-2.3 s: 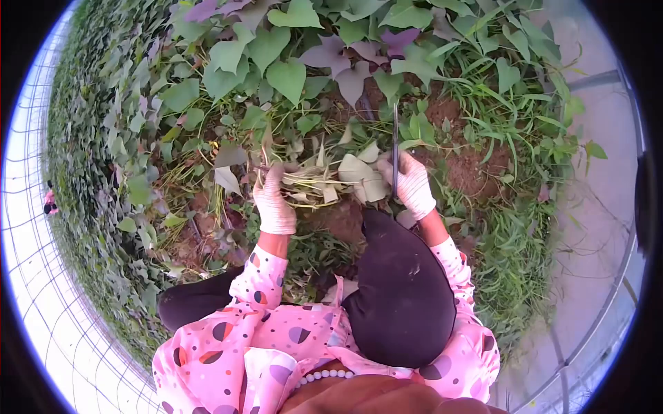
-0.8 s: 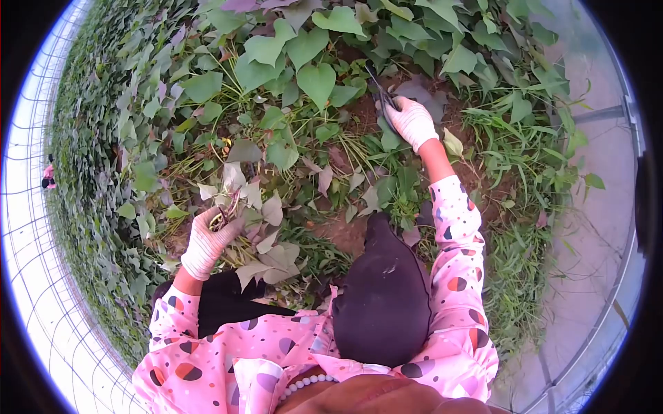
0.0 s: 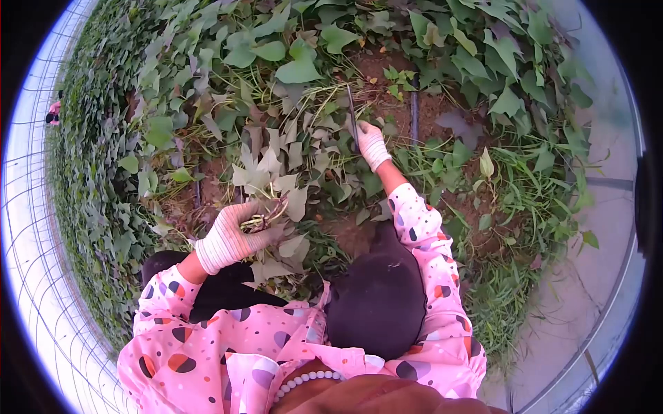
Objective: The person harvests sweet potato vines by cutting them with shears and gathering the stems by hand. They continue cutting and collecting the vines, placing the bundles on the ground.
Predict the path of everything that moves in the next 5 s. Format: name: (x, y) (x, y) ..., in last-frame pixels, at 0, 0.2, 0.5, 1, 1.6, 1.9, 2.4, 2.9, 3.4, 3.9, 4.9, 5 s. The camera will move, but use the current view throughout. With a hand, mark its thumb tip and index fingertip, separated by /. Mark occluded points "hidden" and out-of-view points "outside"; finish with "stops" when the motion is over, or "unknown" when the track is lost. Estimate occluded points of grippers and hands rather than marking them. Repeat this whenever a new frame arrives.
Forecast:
black shears: (353, 117) (369, 101) (367, 94) (368, 92) (382, 83) (355, 66) (361, 77) (389, 75) (131, 222) (131, 206) (136, 173) (135, 185)
bundle of cut sweet potato vines: (269, 207) (268, 206) (267, 204) (270, 198) (265, 198) (256, 196) (250, 203) (236, 214) (199, 273) (190, 279) (191, 266) (193, 268)
left hand: (281, 233)/(282, 213) (281, 232)/(279, 220) (282, 229)/(281, 213) (285, 224)/(278, 210) (279, 225)/(270, 214) (275, 226)/(264, 214) (266, 231)/(254, 222) (257, 239)/(247, 226) (202, 257)/(195, 220) (166, 300)/(170, 260) (143, 274)/(145, 234) (143, 270)/(147, 227)
right hand: (352, 121)/(349, 128) (372, 96)/(355, 114) (370, 89)/(355, 105) (370, 89)/(357, 105) (369, 85)/(368, 88) (354, 80)/(365, 74) (360, 87)/(367, 79) (376, 79)/(379, 80) (149, 261)/(179, 243) (140, 234)/(154, 207) (148, 208)/(168, 181) (147, 216)/(167, 187)

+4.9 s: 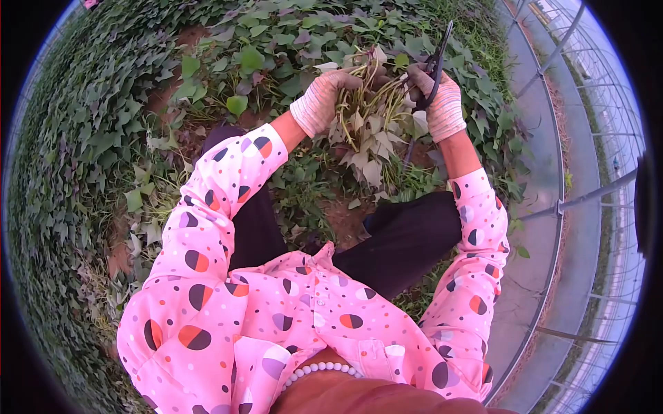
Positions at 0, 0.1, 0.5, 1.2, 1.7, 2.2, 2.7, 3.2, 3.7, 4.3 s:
black shears: (436, 64) (436, 66) (437, 66) (419, 72) (399, 73) (410, 65) (426, 92) (403, 127) (398, 128) (396, 135)
bundle of cut sweet potato vines: (365, 109) (367, 110) (368, 111) (360, 118) (360, 112) (361, 126) (282, 85) (321, 118) (345, 101) (350, 95)
left hand: (358, 84)/(381, 73) (355, 83)/(381, 73) (354, 87)/(381, 73) (371, 95)/(369, 84) (371, 102)/(364, 86) (384, 119)/(379, 103) (314, 96)/(304, 85) (332, 133)/(326, 127) (371, 109)/(369, 104) (371, 105)/(363, 98)
right hand: (411, 70)/(412, 71) (412, 71)/(413, 72) (413, 73)/(412, 74) (398, 84)/(398, 84) (383, 85)/(386, 83) (389, 76)/(387, 75) (420, 88)/(414, 103) (399, 122)/(393, 128) (403, 123)/(391, 139) (400, 134)/(389, 145)

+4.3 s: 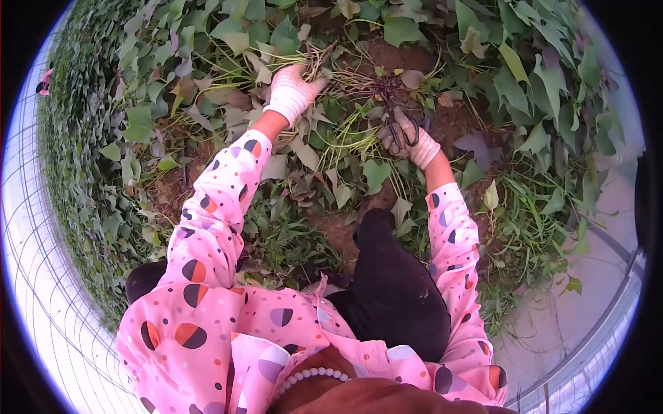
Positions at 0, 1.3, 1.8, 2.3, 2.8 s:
black shears: (392, 110) (399, 118) (386, 115) (384, 111) (370, 107)
bundle of cut sweet potato vines: (285, 78) (294, 114) (242, 124) (294, 77) (297, 76)
left hand: (327, 78)/(314, 67) (328, 124)/(312, 110) (266, 129)/(257, 111) (341, 76)/(344, 66) (342, 78)/(343, 69)
right hand: (399, 108)/(384, 128) (392, 115)/(392, 140) (374, 110)/(383, 134) (375, 108)/(381, 137) (372, 94)/(360, 128)

